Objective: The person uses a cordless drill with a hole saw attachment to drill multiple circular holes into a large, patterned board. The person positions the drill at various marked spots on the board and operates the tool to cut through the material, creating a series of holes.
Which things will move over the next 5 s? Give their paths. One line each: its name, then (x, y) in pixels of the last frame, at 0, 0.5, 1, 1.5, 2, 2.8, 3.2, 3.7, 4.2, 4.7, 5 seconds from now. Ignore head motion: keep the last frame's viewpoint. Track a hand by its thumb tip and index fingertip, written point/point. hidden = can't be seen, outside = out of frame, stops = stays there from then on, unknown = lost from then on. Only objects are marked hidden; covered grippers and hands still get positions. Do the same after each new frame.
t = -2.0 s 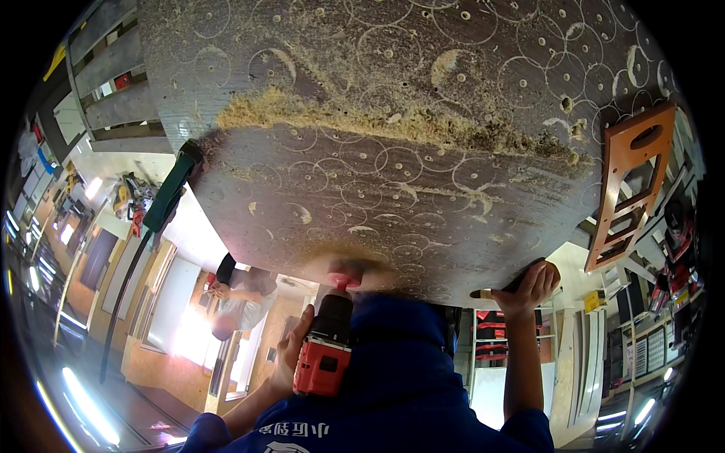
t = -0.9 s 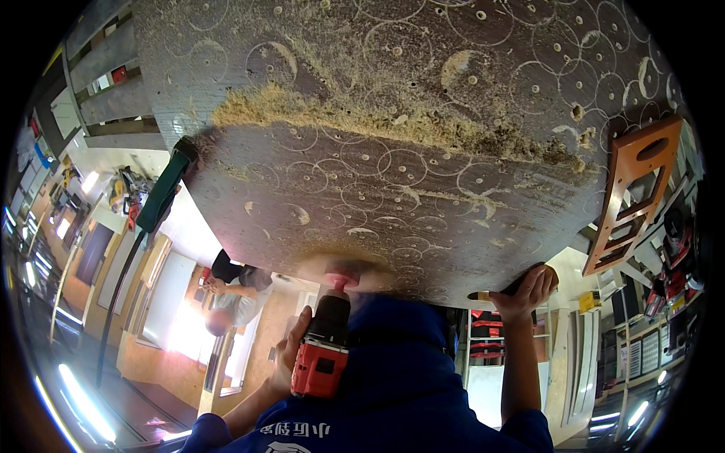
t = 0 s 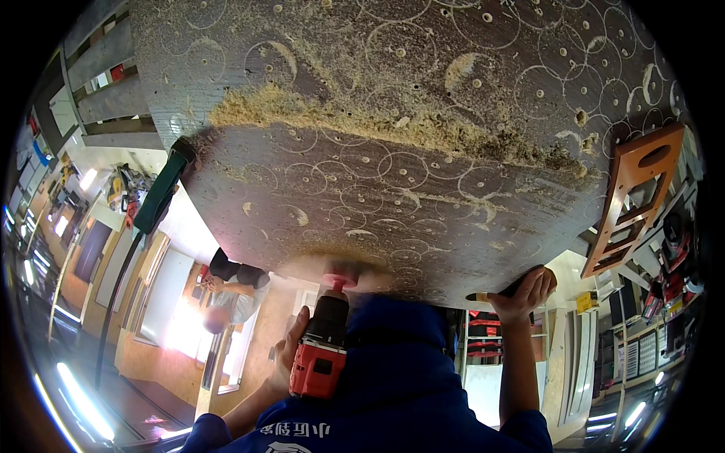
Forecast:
left hand: (337, 366)/(295, 308) (339, 366)/(295, 308) (331, 354)/(300, 309) (337, 362)/(296, 308) (332, 354)/(302, 309) (339, 362)/(299, 307) (340, 365)/(298, 308) (340, 367)/(295, 311) (298, 327)/(309, 326) (312, 338)/(307, 321) (294, 324)/(313, 331)

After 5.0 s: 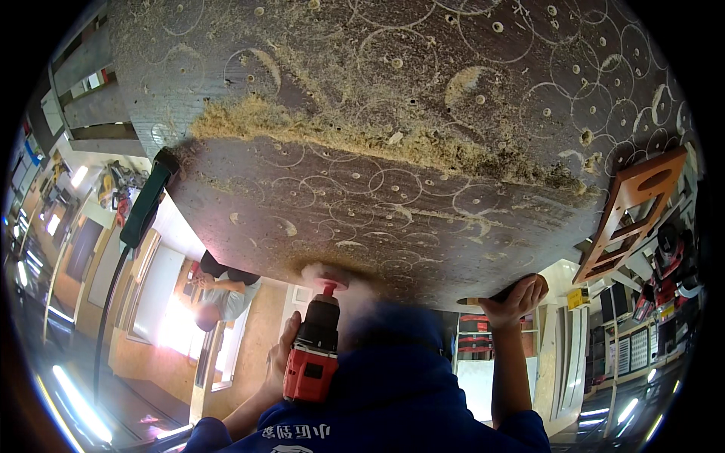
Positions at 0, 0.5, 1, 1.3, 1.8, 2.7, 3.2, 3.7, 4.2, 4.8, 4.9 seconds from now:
red and black cordless drill with hole saw: (315, 348) (315, 348) (310, 330) (294, 310) (287, 305) (284, 309) (283, 300) (288, 305) (288, 298) (290, 304) (289, 304)
left hand: (284, 326)/(303, 332) (298, 339)/(305, 330) (327, 354)/(295, 302) (315, 332)/(301, 301) (310, 321)/(301, 306) (308, 331)/(300, 304) (308, 317)/(302, 316) (312, 320)/(308, 325) (310, 320)/(306, 308) (310, 325)/(307, 315) (310, 326)/(307, 313)
right hand: (475, 287)/(534, 273) (476, 291)/(532, 273) (493, 276)/(528, 258) (495, 274)/(523, 255) (494, 269)/(527, 257) (494, 268)/(527, 254) (496, 269)/(526, 254) (491, 268)/(523, 251) stops

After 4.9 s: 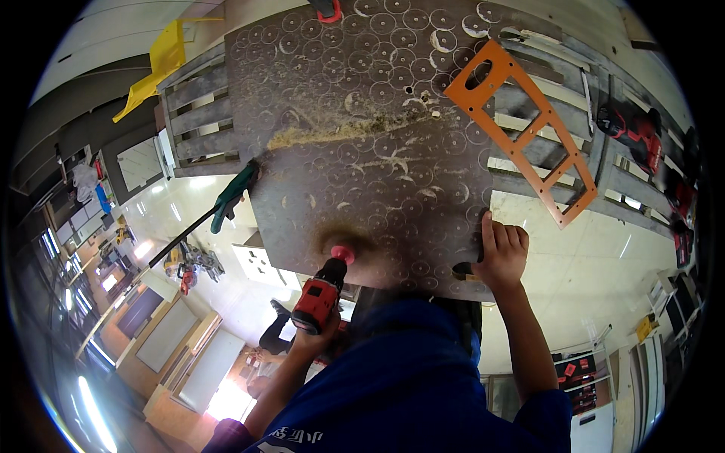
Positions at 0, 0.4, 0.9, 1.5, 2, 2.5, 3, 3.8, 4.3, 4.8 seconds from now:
red and black cordless drill with hole saw: (321, 296) (323, 299) (327, 302) (326, 304) (341, 285) (346, 285) (344, 266) (333, 260) stops
left hand: (337, 316)/(335, 306) (339, 319)/(336, 309) (343, 323)/(338, 313) (342, 326)/(340, 313) (350, 312)/(343, 303) (353, 306)/(349, 296) (352, 295)/(347, 287) (346, 281)/(346, 281) stops
right hand: (486, 251)/(486, 211) (486, 252)/(488, 213) (486, 248)/(489, 215) (485, 246)/(490, 216) (488, 248)/(491, 217) (490, 256)/(495, 216) (491, 241)/(496, 201) (485, 228)/(492, 189) (485, 232)/(488, 196) (484, 234)/(488, 198)

